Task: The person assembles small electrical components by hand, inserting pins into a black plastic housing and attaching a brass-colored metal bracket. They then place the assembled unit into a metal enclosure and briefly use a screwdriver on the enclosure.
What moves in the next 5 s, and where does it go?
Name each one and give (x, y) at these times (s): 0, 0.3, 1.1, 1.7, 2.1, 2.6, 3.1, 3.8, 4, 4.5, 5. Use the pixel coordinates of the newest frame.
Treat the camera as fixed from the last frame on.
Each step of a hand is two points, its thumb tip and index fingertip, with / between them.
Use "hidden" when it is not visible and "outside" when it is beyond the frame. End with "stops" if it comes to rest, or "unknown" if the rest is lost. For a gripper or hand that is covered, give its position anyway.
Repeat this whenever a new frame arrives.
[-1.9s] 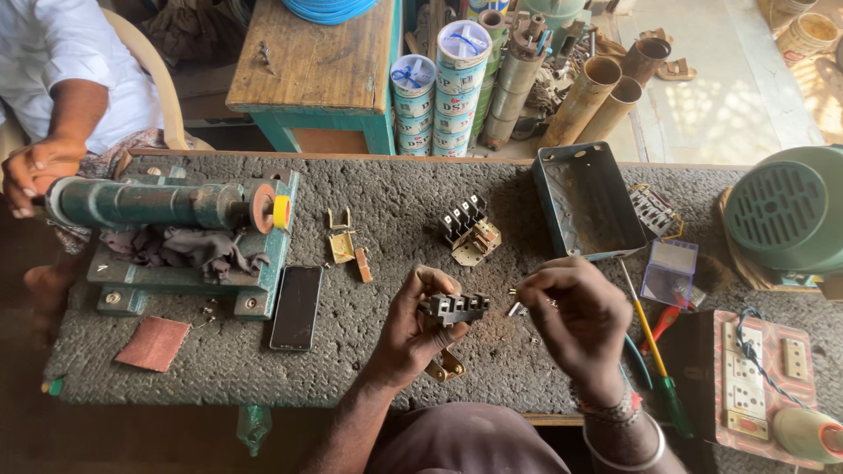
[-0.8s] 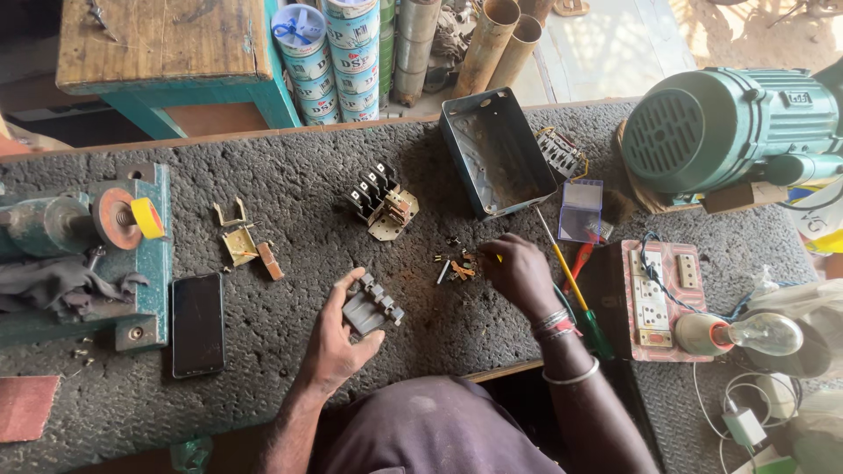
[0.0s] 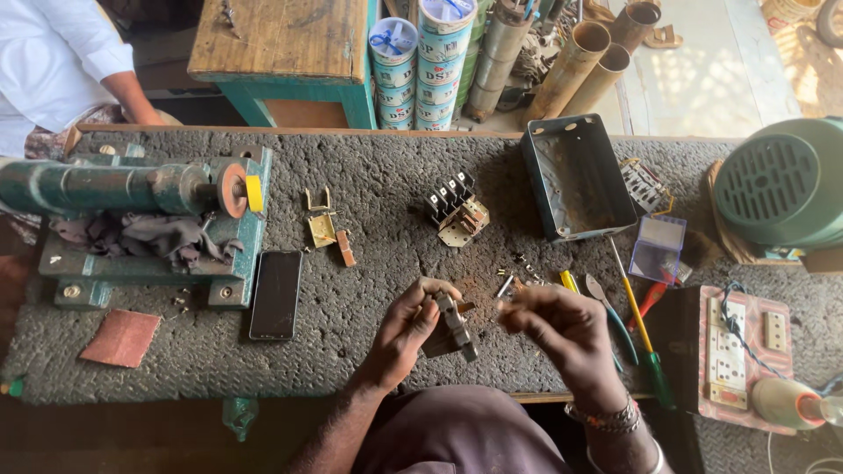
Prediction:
black plastic contact housing: (449, 328) (456, 348) (465, 351) (459, 351) (474, 363) (472, 374) (481, 372) (492, 374) (495, 377) (500, 376) (507, 381)
small copper contact strip: (501, 308) (478, 318) (481, 331) (474, 328) (489, 347) (489, 355) (502, 352) (506, 353) (509, 356) (513, 352) hidden
left hand: (432, 305)/(453, 304) (442, 333)/(467, 325) (455, 338)/(476, 323) (450, 332)/(470, 322) (464, 350)/(482, 339) (460, 358)/(480, 350) (469, 358)/(489, 352) (483, 359)/(499, 351) (473, 358)/(500, 352) (491, 358)/(508, 348) (496, 364)/(515, 353)
right hand: (523, 318)/(516, 306) (491, 329)/(491, 327) (490, 338)/(491, 336) (488, 326)/(485, 320) (506, 340)/(498, 340) (506, 364)/(502, 352) (516, 359)/(510, 354) (507, 356)/(517, 353) (509, 356)/(518, 353) (519, 359)/(525, 353) (516, 366)/(525, 362)

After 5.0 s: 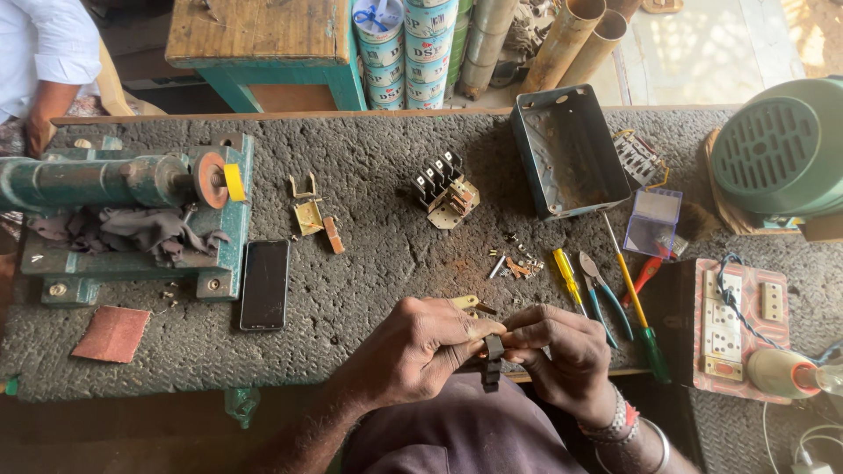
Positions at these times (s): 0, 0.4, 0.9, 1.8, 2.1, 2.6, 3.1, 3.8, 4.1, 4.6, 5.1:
black plastic contact housing: (491, 362) (489, 369) (484, 355) (477, 326) (468, 305) (465, 291) (462, 295) (465, 297) (460, 300) stops
left hand: (481, 345)/(500, 334) (481, 353)/(503, 340) (471, 334)/(490, 328) (473, 303)/(482, 294) (460, 279)/(467, 285) (457, 266)/(465, 261) (454, 272)/(463, 270) (457, 276)/(465, 275) (458, 278)/(466, 275) (458, 282)/(465, 277) (455, 284)/(463, 279)
right hand: (502, 347)/(510, 343) (503, 347)/(508, 348) (500, 331)/(508, 330) (498, 298)/(499, 299) (485, 284)/(485, 287) (474, 268)/(479, 273) (473, 276)/(474, 276) (475, 277)/(477, 283) (476, 285)/(476, 281) stops

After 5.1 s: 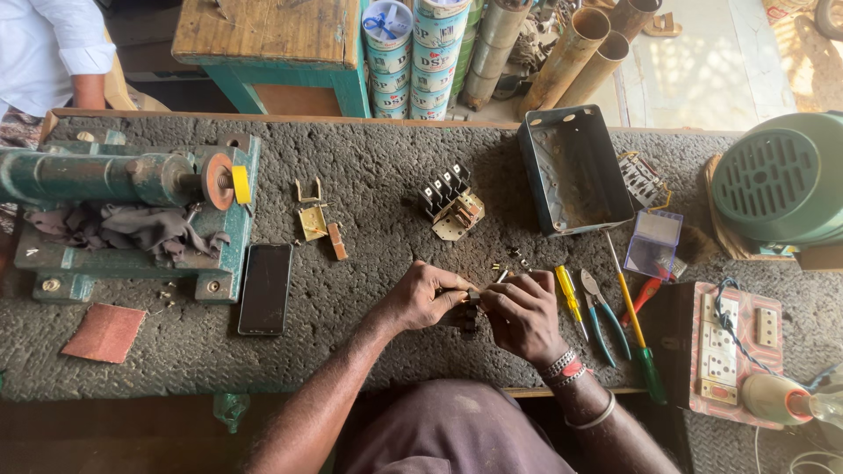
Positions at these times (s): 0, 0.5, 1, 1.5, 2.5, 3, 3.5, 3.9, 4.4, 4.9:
black plastic contact housing: (468, 315) (470, 316) (471, 318) (473, 312) (465, 289) (457, 275) (459, 281) (460, 282) (460, 286) (464, 294)
small copper contact strip: hidden hidden hidden hidden (474, 268) (451, 254) (454, 255) (457, 259) (461, 266) (466, 272)
small copper contact strip: hidden hidden hidden hidden hidden hidden hidden (543, 259) (479, 277) (479, 280)
left hand: (464, 295)/(472, 291) (465, 294)/(473, 289) (468, 295)/(476, 291) (470, 291)/(477, 285) (455, 282)/(474, 259) (460, 276)/(458, 267) (460, 279)/(468, 258) (461, 281)/(470, 260) (465, 284)/(476, 265) (467, 286)/(480, 273)
right hand: (484, 301)/(481, 296) (485, 302)/(483, 303) (491, 303)/(486, 306) (493, 300)/(490, 301) (485, 313)/(489, 290) (540, 280)/(538, 270) (529, 278)/(528, 275) (529, 263)/(530, 249) (495, 276)/(492, 270) (488, 288)/(488, 282)

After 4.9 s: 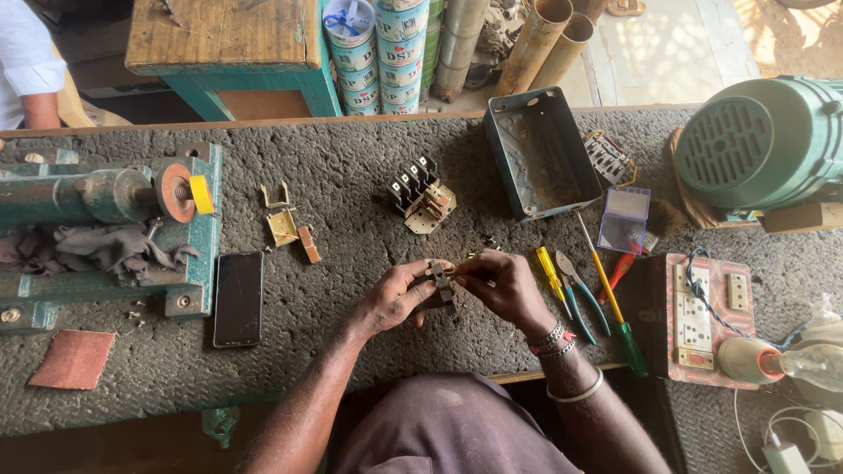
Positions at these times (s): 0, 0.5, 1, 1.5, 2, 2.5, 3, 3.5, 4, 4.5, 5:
small copper contact strip: (437, 267) (443, 272) (445, 276) (443, 274) (448, 277) (449, 280) (445, 274) (441, 263) stops
small copper contact strip: (450, 274) (454, 280) (457, 286) (454, 287) (459, 290) (461, 290) (450, 287) (445, 276) stops
small copper contact strip: hidden hidden hidden hidden hidden hidden hidden (483, 280) (480, 282) (460, 288) (457, 290)
left hand: (438, 281)/(452, 267) (441, 284)/(452, 283) (438, 288)/(447, 291) (439, 286)/(441, 293) (438, 289)/(445, 287) (441, 290)/(451, 285) (432, 300)/(456, 277) (435, 295)/(450, 265) (441, 294)/(451, 268) (447, 294)/(450, 277) (443, 295)/(451, 278)
right hand: (460, 282)/(460, 275) (461, 288)/(458, 284) (462, 286)/(468, 289) (459, 286)/(466, 288) (459, 292)/(465, 291) (466, 292)/(463, 293) (523, 257)/(515, 257) (498, 281)/(495, 274) (494, 290)/(492, 286) (471, 289)/(467, 290) (467, 294)/(464, 288)

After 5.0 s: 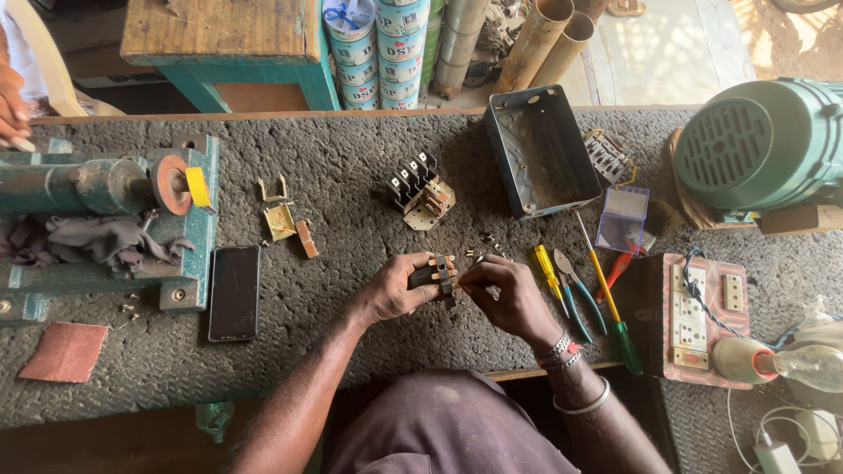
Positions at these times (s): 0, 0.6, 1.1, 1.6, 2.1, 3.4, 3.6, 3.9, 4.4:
black plastic contact housing: (437, 280) (437, 283) (443, 283) (442, 288) (438, 278) (434, 263) (436, 262) (432, 261) (422, 257)
small copper contact strip: (441, 261) (443, 270) (449, 269) (448, 269) (441, 258) (441, 246) (443, 246) (439, 246) (426, 235)
small copper contact strip: (444, 274) (444, 283) (451, 283) (450, 283) (444, 272) (444, 260) (446, 260) (441, 260) (431, 249)
small copper contact strip: (456, 286) (453, 295) (459, 296) (457, 298) (454, 286) hidden hidden (443, 272) (435, 262)
left hand: (441, 290)/(449, 274) (443, 296)/(451, 279) (441, 296)/(449, 282) (441, 298)/(447, 283) (437, 282)/(441, 276) (439, 274)/(447, 259) (442, 276)/(445, 263) (437, 276)/(447, 255) (427, 280)/(438, 243)
right hand: (465, 290)/(463, 284) (459, 296)/(462, 294) (467, 295)/(464, 296) (464, 296)/(460, 298) (462, 284)/(455, 287) (457, 265)/(457, 273) (458, 268)/(454, 280) (490, 258)/(474, 266) (501, 283)/(497, 275)

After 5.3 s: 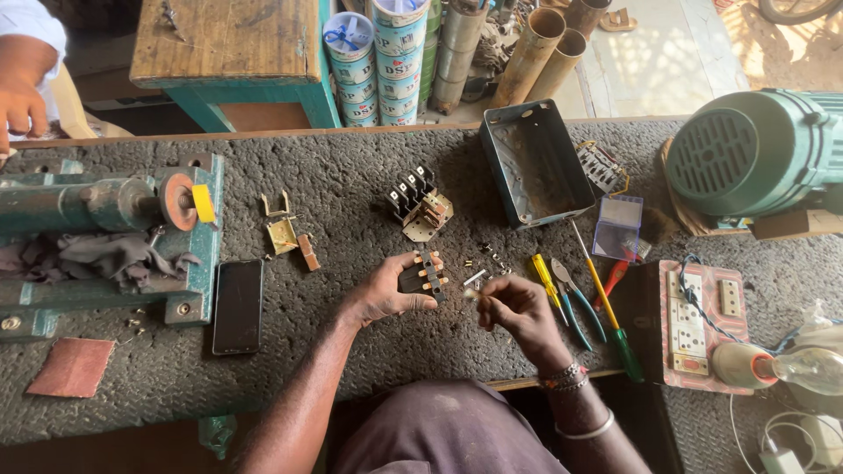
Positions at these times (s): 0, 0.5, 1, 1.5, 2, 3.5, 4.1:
black plastic contact housing: (423, 278) (424, 279) (424, 280) (426, 275) (430, 277) (438, 284) (443, 285)
small copper contact strip: (425, 257) (428, 258) (429, 260) (432, 255) (434, 256) (435, 267) (440, 268)
small copper contact strip: (431, 270) (432, 271) (433, 273) (436, 269) (439, 270) (443, 273) (449, 276)
small copper contact strip: (436, 283) (436, 284) (436, 286) (440, 282) (443, 283) (450, 281) (456, 284)
small copper contact strip: (473, 295) (455, 296) (451, 298) (448, 295) (452, 295) hidden hidden
left hand: (436, 308)/(438, 264) (438, 309)/(442, 264) (437, 310)/(444, 265) (436, 299)/(443, 265) (434, 300)/(445, 265) (437, 310)/(434, 260) (444, 325)/(439, 261)
right hand: (487, 299)/(483, 296) (466, 297)/(459, 291) (461, 298)/(455, 298) (455, 298)/(453, 296) (462, 294)/(458, 294) (445, 299)/(461, 269) (452, 301)/(466, 267)

